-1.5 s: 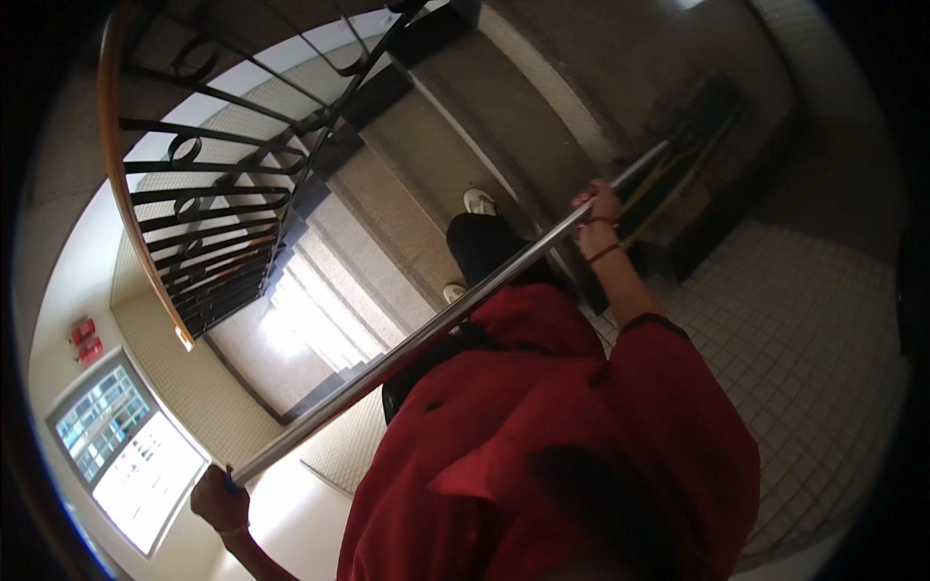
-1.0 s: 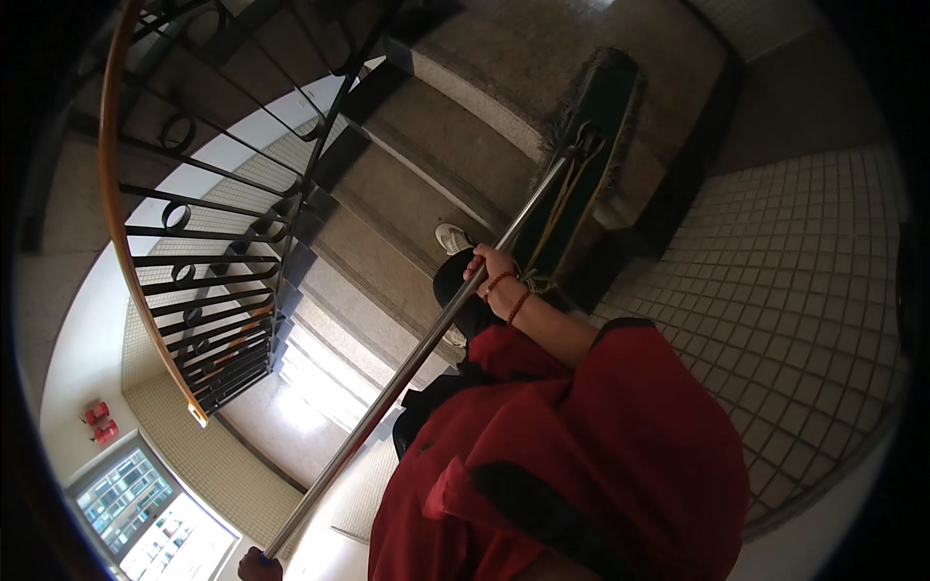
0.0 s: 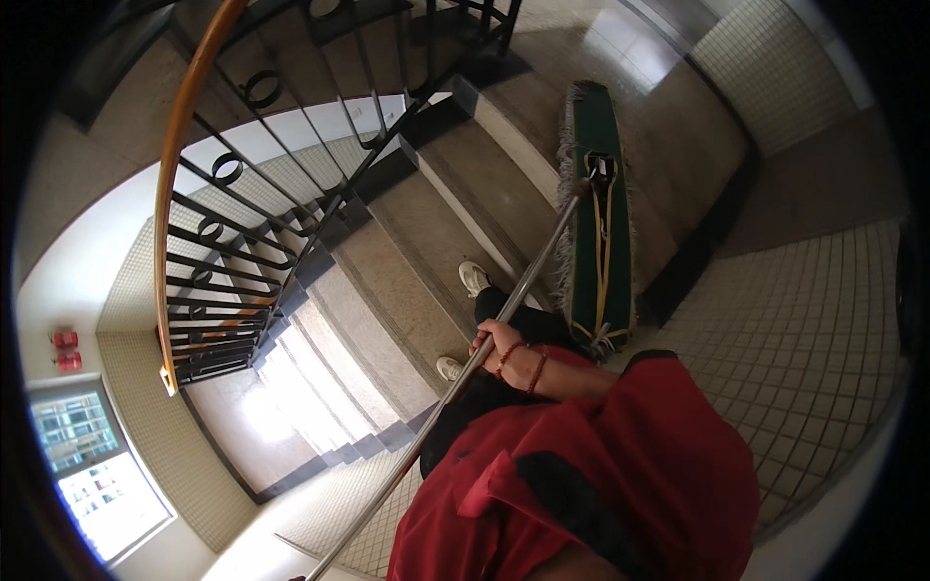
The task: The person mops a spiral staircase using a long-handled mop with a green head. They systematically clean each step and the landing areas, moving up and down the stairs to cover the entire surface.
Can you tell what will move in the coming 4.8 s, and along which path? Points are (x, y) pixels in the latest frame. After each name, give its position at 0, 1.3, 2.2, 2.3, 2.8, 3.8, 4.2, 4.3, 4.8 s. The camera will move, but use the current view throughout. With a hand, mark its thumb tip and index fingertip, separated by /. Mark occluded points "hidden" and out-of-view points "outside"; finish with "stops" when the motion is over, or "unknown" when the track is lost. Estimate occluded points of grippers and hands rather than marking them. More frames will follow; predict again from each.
long-handled mop with green head: (597, 174) (544, 147) (554, 143) (550, 144) (606, 116) (585, 109) (565, 181) (562, 176) (550, 169)
left hand: outside (220, 536)/(222, 537) (210, 566)/(220, 572) (253, 564)/(263, 575) (315, 565)/(312, 565) outside (278, 558)/(282, 563) (269, 548)/(270, 552) (210, 532)/(212, 532)
right hand: (480, 324)/(483, 330) (460, 226)/(460, 234) (474, 224)/(473, 230) (471, 244)/(470, 252) (512, 271)/(515, 263) (508, 287)/(509, 275) (502, 281)/(504, 286) (494, 272)/(498, 283) (452, 266)/(460, 278)

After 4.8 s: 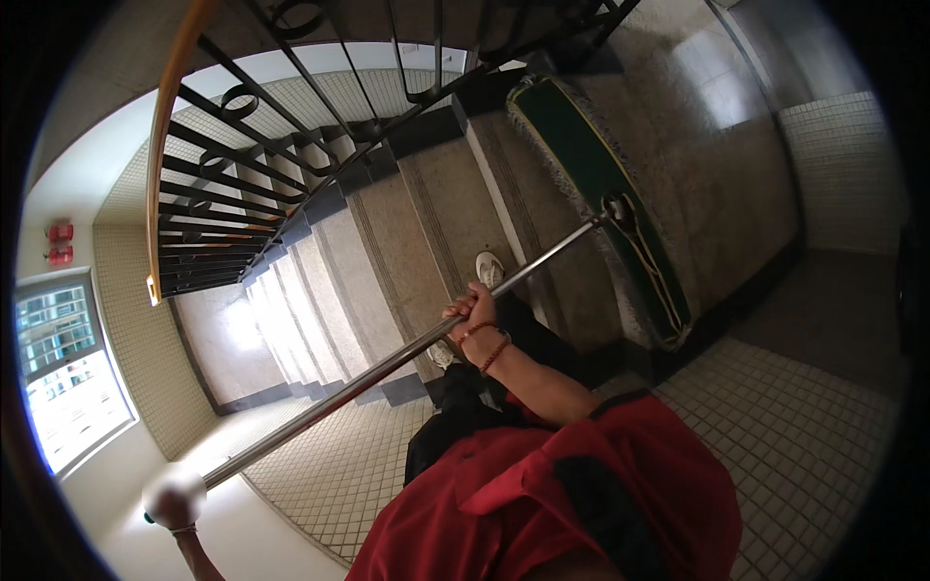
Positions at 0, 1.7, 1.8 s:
long-handled mop with green head: (616, 212) (603, 266) (596, 256)
left hand: (172, 490)/(173, 491) (188, 532)/(189, 534) (195, 537)/(196, 540)
right hand: (470, 283)/(475, 300) (501, 303)/(505, 320) (498, 299)/(503, 316)

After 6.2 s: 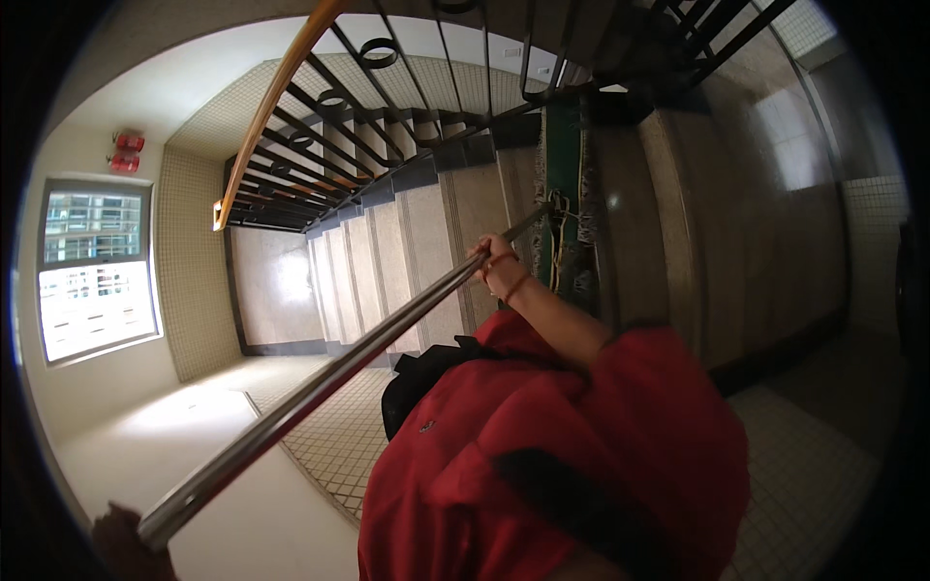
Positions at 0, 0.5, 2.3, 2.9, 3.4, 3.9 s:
long-handled mop with green head: (558, 205) (537, 262) (508, 221) (495, 324) (426, 287) (499, 277)
left hand: (126, 504)/(131, 519) (191, 484)/(191, 487) unknown
right hand: (480, 239)/(486, 246) (456, 269)/(456, 274) (474, 229)/(475, 234) (447, 342)/(451, 347) (432, 272)/(432, 279) (427, 273)/(426, 277)

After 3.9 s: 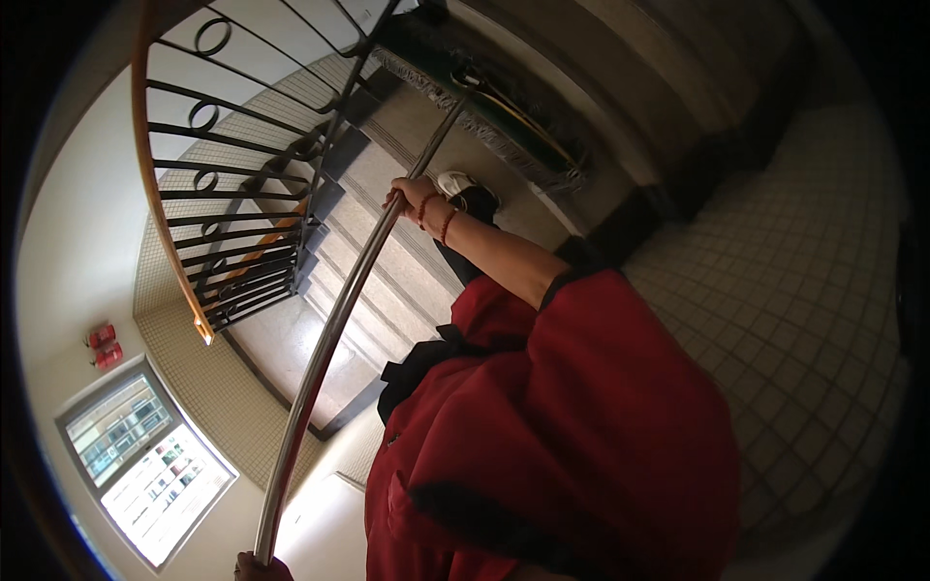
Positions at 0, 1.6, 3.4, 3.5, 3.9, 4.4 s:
long-handled mop with green head: (469, 84) (452, 187) (364, 199) (341, 191) (310, 157) (315, 207)
left hand: (253, 551)/(258, 560) outside (159, 513)/(158, 516) (164, 517)/(167, 520) (156, 510)/(160, 515) (183, 494)/(187, 497)
right hand: (399, 178)/(401, 183) (430, 273)/(426, 275) (433, 247)/(439, 248) (420, 245)/(424, 245) (374, 234)/(374, 238) (358, 220)/(362, 220)

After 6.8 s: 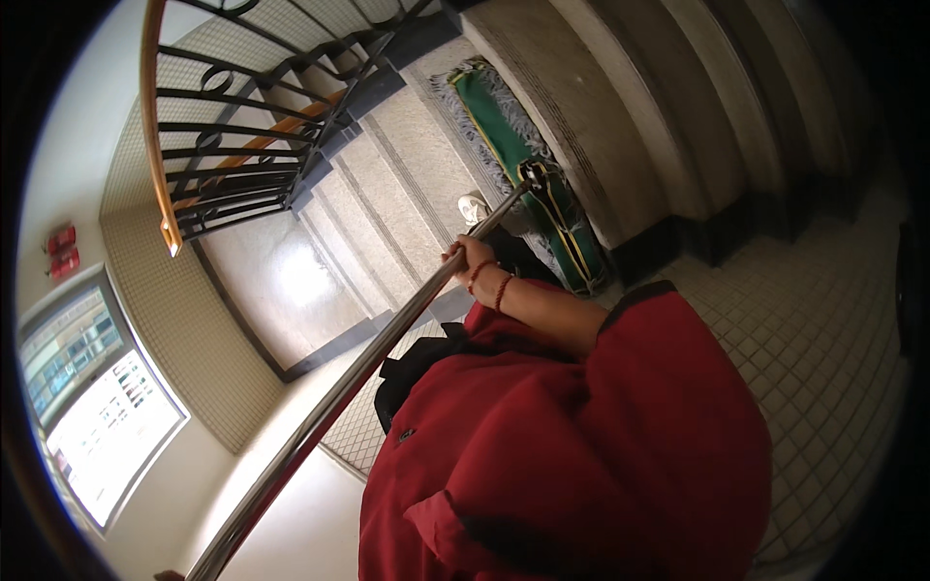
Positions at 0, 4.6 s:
long-handled mop with green head: (533, 176) (419, 270)
left hand: (154, 572)/outside (209, 530)/(216, 541)
right hand: (456, 241)/(459, 246) (384, 282)/(384, 287)

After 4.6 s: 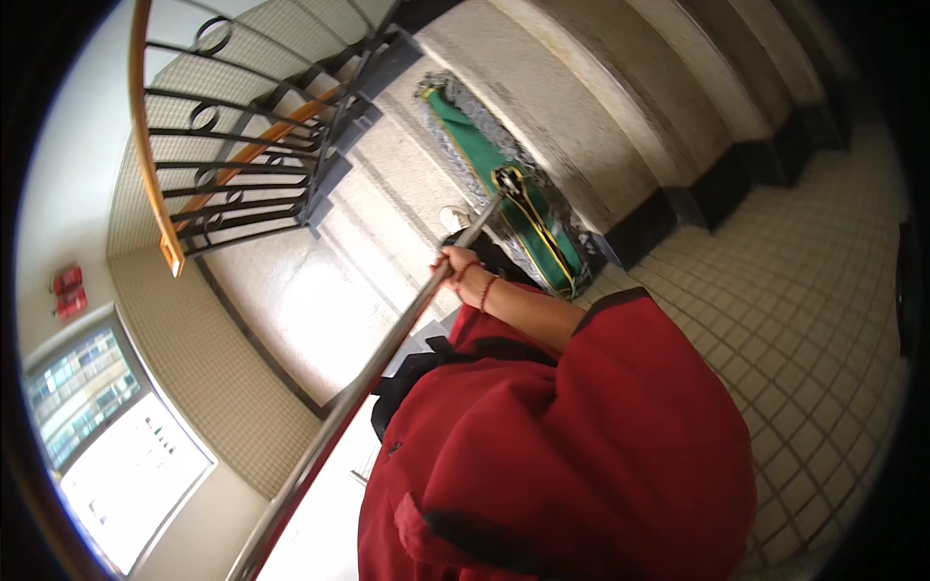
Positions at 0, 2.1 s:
long-handled mop with green head: (509, 184) (352, 248)

